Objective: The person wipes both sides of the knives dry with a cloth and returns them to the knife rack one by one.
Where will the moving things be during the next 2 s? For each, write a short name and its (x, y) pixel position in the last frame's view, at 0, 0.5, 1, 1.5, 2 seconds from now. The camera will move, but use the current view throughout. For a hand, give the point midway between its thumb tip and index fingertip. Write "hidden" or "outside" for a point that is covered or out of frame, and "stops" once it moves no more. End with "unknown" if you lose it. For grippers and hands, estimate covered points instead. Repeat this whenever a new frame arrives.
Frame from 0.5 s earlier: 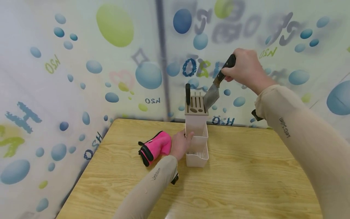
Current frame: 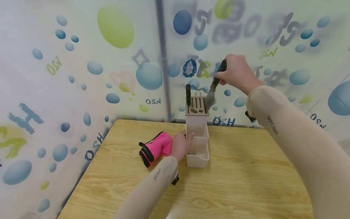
cleaver with black handle: (213, 87) (212, 89) (209, 93) (208, 96) hidden
right hand: (216, 72) (212, 78) (209, 84) (206, 89) unknown

